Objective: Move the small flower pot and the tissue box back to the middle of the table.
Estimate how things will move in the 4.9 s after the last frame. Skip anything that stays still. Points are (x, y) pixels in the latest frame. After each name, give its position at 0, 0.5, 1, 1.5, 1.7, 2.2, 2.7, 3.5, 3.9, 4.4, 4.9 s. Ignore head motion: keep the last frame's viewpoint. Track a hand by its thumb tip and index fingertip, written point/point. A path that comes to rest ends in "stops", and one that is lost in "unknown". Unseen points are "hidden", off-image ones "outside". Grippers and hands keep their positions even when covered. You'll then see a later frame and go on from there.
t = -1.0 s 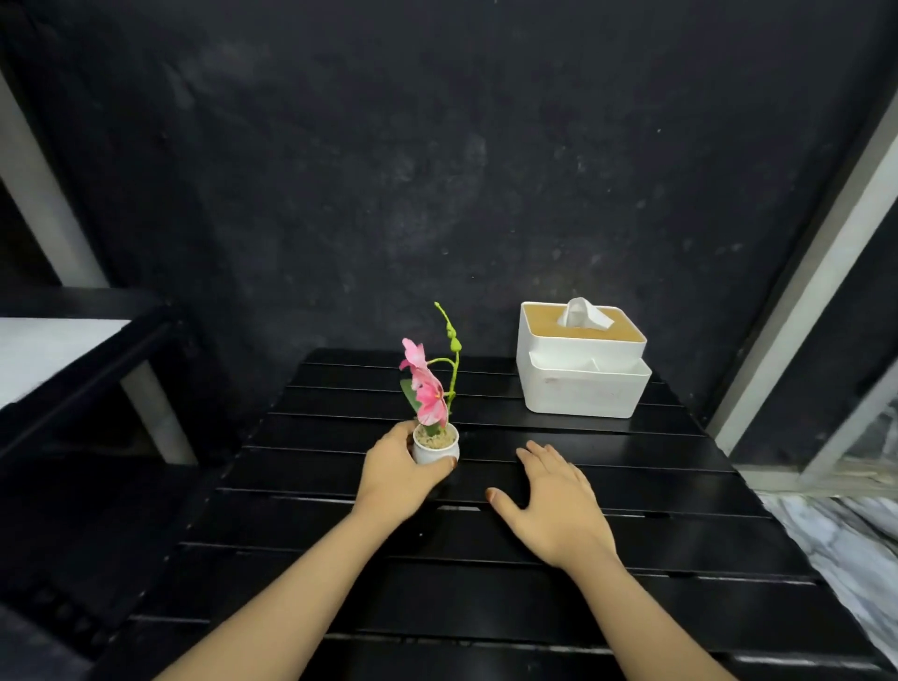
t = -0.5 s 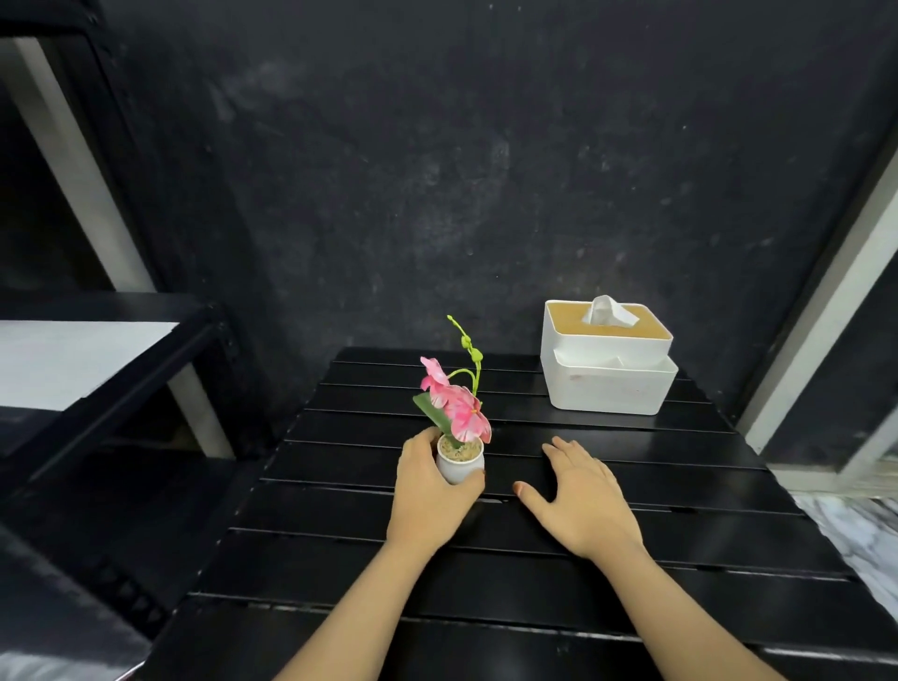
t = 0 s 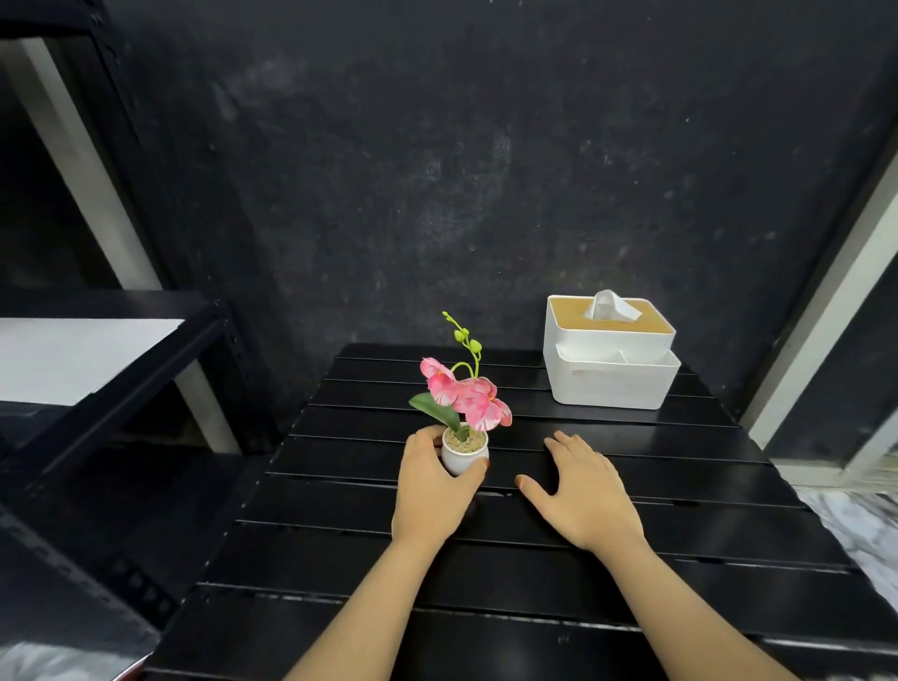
white tissue box with wooden lid: (610, 351) (610, 351) (610, 351) (610, 351) (610, 351) (610, 351) (610, 351) (616, 353) (629, 383) (642, 459) (645, 515)
left hand: (484, 458)/(453, 427) (486, 460)/(451, 436) (482, 459)/(448, 439) (482, 457)/(446, 438) (483, 456)/(446, 436) (474, 484)/(428, 449) (624, 403)/(589, 354) (597, 368)/(562, 324) (607, 400)/(569, 346) (608, 494)/(571, 413) (604, 553)/(560, 451)
right hand: (518, 471)/(544, 429) (518, 471)/(544, 429) (518, 469)/(544, 429) (519, 470)/(544, 430) (519, 469)/(545, 429) (568, 456)/(575, 423) (666, 391)/(687, 360) (636, 370)/(672, 332) (652, 409)/(698, 362) (665, 509)/(716, 438) (669, 579)/(739, 497)

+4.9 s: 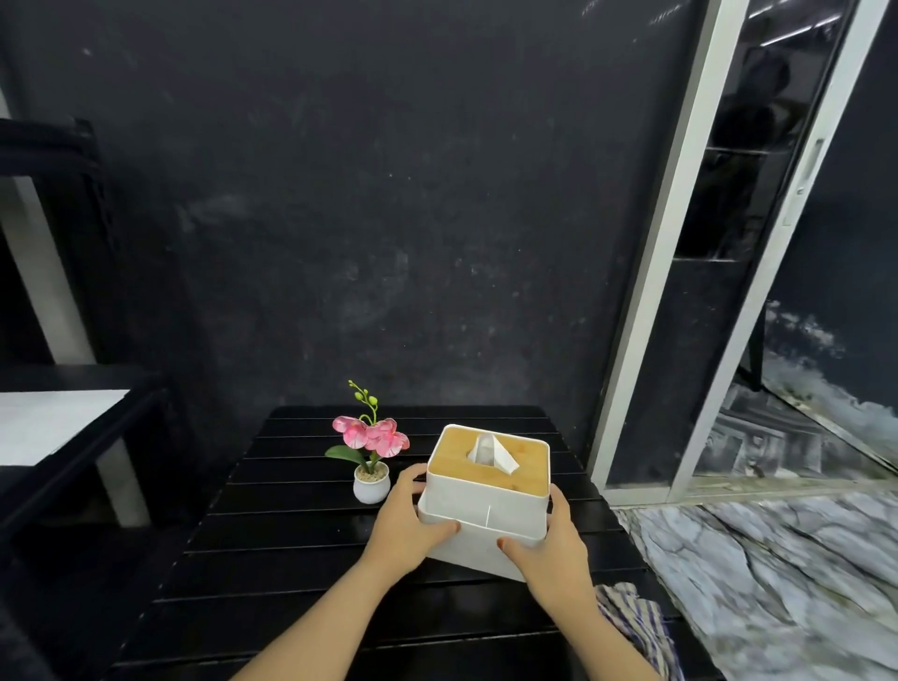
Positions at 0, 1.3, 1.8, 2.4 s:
white tissue box with wooden lid: (485, 498) (475, 457) (471, 446) (471, 446)
left hand: (460, 523)/(435, 465) (457, 482)/(428, 439) (454, 469)/(426, 431) (454, 470)/(425, 433)
right hand: (493, 531)/(532, 479) (492, 485)/(521, 434) (492, 472)/(516, 423) (492, 473)/(514, 422)

